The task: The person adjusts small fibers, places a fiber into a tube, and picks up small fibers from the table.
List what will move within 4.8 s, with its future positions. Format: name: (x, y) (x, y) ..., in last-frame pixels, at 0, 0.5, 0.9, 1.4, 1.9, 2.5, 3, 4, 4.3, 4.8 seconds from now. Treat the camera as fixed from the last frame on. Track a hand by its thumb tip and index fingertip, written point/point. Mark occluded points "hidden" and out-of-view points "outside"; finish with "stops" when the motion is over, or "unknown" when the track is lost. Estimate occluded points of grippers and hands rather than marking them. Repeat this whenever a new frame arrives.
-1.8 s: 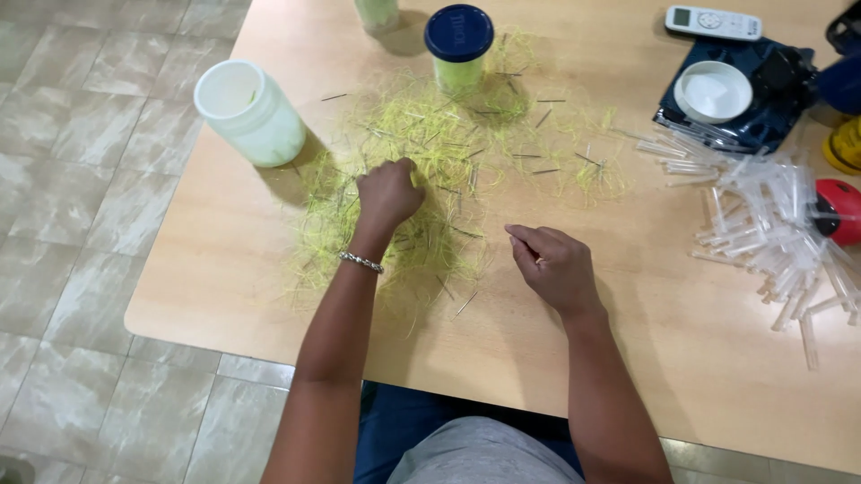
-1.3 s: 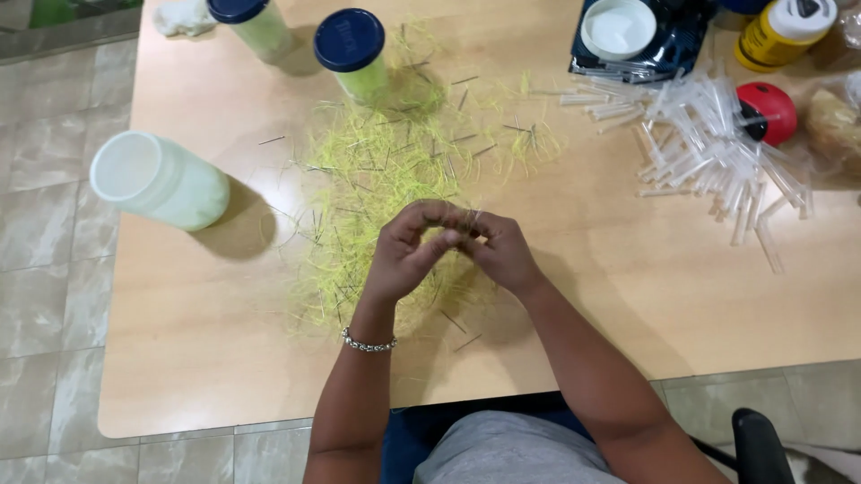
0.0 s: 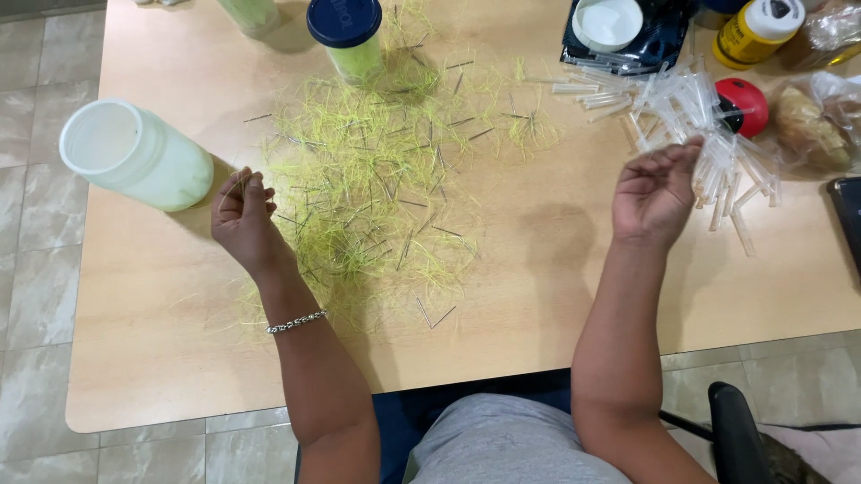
yellow-green fiber with needle: (248, 179) (736, 158) outside outside (856, 247) (543, 225) (504, 235) (503, 231) (483, 213) (495, 211)
pile of yellow-green fibers: (357, 188) (357, 188) (357, 188) (357, 188) (330, 174) (350, 179) stops
left hand: (256, 180)/(248, 175) (426, 208)/(359, 139) (471, 168)/(467, 175) (481, 297)/(482, 265) (415, 214)/(412, 185) (445, 220)/(414, 186) (491, 232)/(498, 228) (488, 220)/(497, 225) (477, 211)/(488, 220) (479, 225)/(489, 215)
right hand: (692, 148)/(698, 137) (712, 174)/(731, 155) outside outside (859, 259)/outside (552, 228)/(547, 219) (646, 206)/(650, 196) (591, 199)/(596, 185) (486, 215)/(478, 207) (502, 192)/(501, 190)

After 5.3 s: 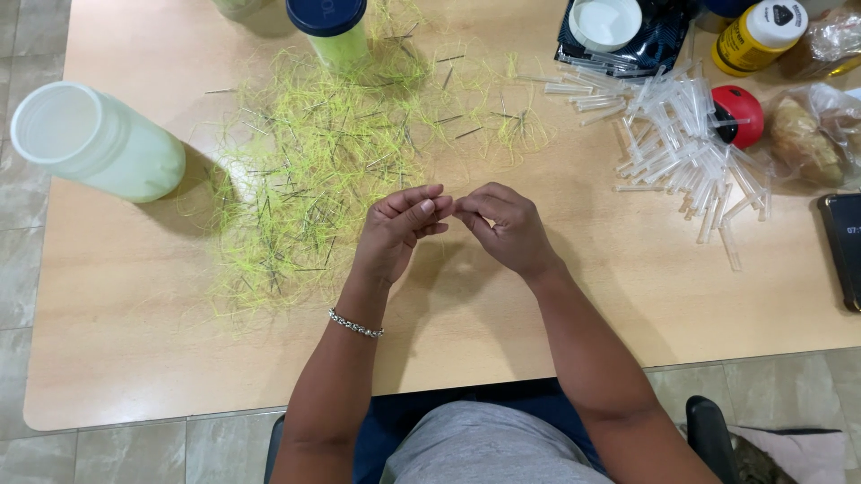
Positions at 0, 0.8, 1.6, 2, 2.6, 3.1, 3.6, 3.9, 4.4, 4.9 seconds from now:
yellow-green fiber with needle: (451, 207) (445, 190) (298, 158) (456, 232) (471, 246) (450, 225) (426, 205) (434, 193) (440, 203) (463, 224)
left hand: (432, 205)/(438, 188) (426, 201)/(443, 186) (312, 171)/(292, 153) (455, 239)/(461, 214) (471, 261)/(480, 239) (450, 236)/(451, 201) (430, 211)/(421, 181) (425, 203)/(436, 190) (441, 217)/(438, 193) (466, 241)/(465, 218)
right hand: (455, 209)/(452, 206) (498, 205)/(497, 210) (837, 231)/(849, 232) (518, 205)/(515, 200) (484, 224)/(466, 219) (458, 231)/(451, 228) (473, 249)/(466, 260) (609, 223)/(612, 236) (719, 173)/(728, 138) (473, 210)/(471, 210)

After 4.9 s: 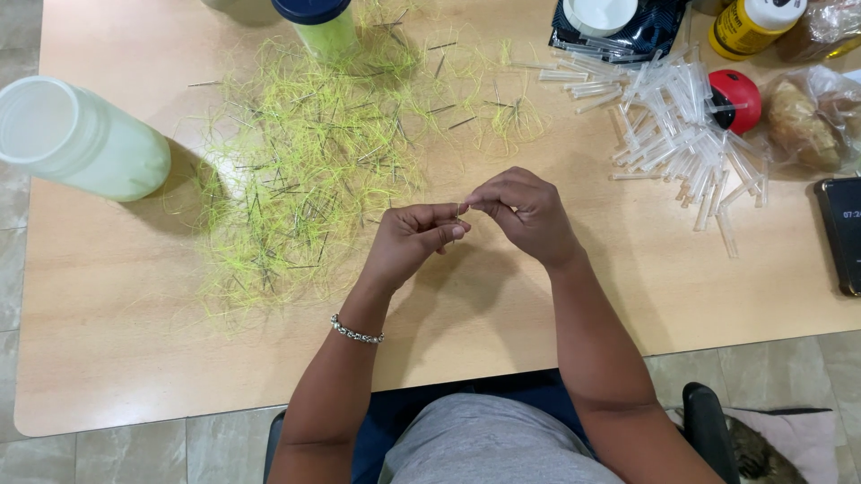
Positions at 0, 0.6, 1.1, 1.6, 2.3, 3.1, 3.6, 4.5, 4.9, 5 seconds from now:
yellow-green fiber with needle: (459, 215) (445, 208) (430, 186) (426, 178) (463, 214) (433, 187) (451, 190) (463, 217) (463, 220) (457, 218)
left hand: (463, 231)/(461, 208) (445, 214)/(442, 185) (435, 199)/(432, 176) (422, 195)/(427, 182) (462, 232)/(464, 210) (441, 204)/(433, 173) (444, 208)/(454, 200) (454, 226)/(462, 218) stops
right hand: (469, 200)/(468, 201) (454, 209)/(451, 208) (468, 228)/(465, 232) (780, 167)/(799, 159) (465, 202)/(464, 199) (448, 225)/(444, 224) (645, 158)/(638, 169) (469, 215)/(458, 208) (469, 217)/(462, 207) (460, 220)/(452, 209)

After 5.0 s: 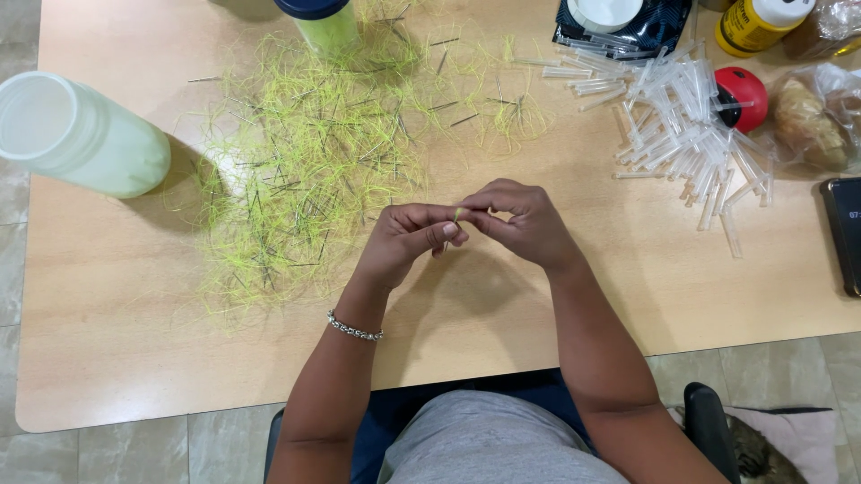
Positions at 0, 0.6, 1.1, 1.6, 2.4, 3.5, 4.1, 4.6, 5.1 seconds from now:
yellow-green fiber with needle: (459, 215) (451, 189) (452, 190) (465, 221) (440, 198) (458, 196) (445, 193) (456, 224) (451, 241)
left hand: (455, 227)/(463, 212) (454, 210)/(455, 189) (453, 208)/(454, 192) (460, 227)/(467, 220) (446, 212)/(442, 183) (446, 210)/(466, 197) (444, 206)/(445, 183) (454, 237)/(438, 185) (448, 248)/(444, 173)
right hand: (462, 218)/(454, 206) (467, 221)/(464, 223) (563, 176)/(554, 176) (485, 209)/(455, 200) (455, 218)/(443, 212) (455, 205)/(461, 208) (462, 200)/(455, 200) (457, 238)/(447, 185) (457, 244)/(450, 240)

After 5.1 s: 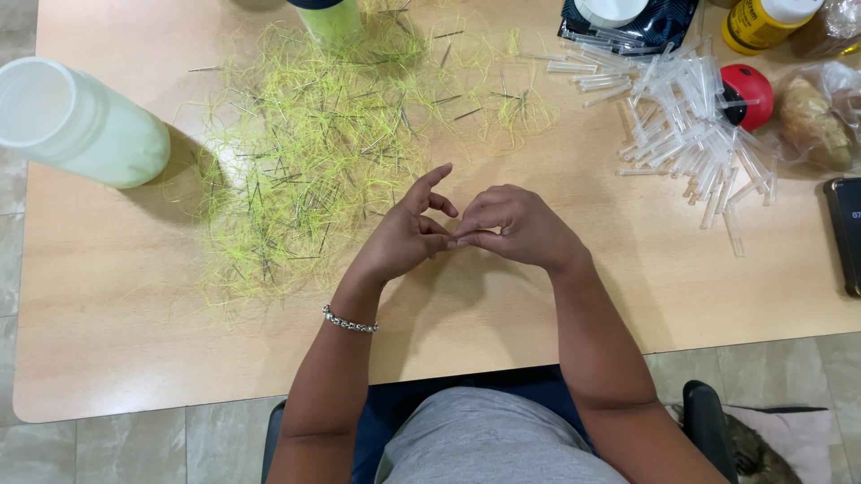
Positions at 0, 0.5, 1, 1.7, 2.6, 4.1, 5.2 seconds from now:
yellow-green fiber with needle: (453, 238) (463, 220) (465, 209) (467, 205) (556, 219) (618, 199) (439, 181)
clear plastic tube: hidden hidden hidden hidden hidden (549, 164) (407, 174)
left hand: (451, 245)/(448, 169) (463, 228)/(453, 179) (463, 218)/(460, 198) (469, 211)/(463, 192) (549, 224)/(541, 196) (548, 174)/(546, 163) (394, 171)/(392, 163)
right hand: (460, 241)/(453, 236) (463, 218)/(463, 220) (471, 210)/(470, 208) (473, 214)/(476, 211) (570, 220)/(571, 219) (627, 198)/(625, 201) (447, 175)/(446, 178)

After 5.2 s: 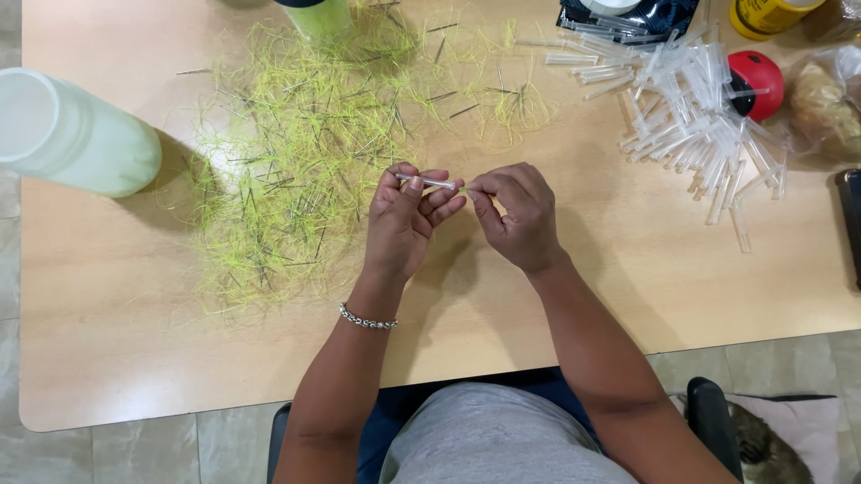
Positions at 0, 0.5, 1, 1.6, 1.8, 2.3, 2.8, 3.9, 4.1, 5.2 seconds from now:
clear plastic tube: (428, 181) (433, 182) (442, 184) (445, 185) (459, 186) (463, 198) (463, 191) (454, 201) (461, 203) (458, 195)
left hand: (414, 179)/(412, 171) (421, 180)/(416, 173) (428, 183)/(424, 177) (431, 183)/(428, 178) (438, 188)/(435, 183) (460, 202)/(463, 189) (454, 198)/(461, 185) (456, 208)/(453, 205) (454, 207)/(452, 204) (456, 205)/(457, 190)
right hand: (473, 184)/(472, 188) (474, 183)/(473, 188) (477, 177)/(475, 182) (465, 187)/(467, 176) (469, 188)/(471, 168) (464, 199)/(464, 186) (476, 181)/(476, 177) (453, 215)/(455, 198) (460, 205)/(463, 196) (463, 193)/(464, 197)

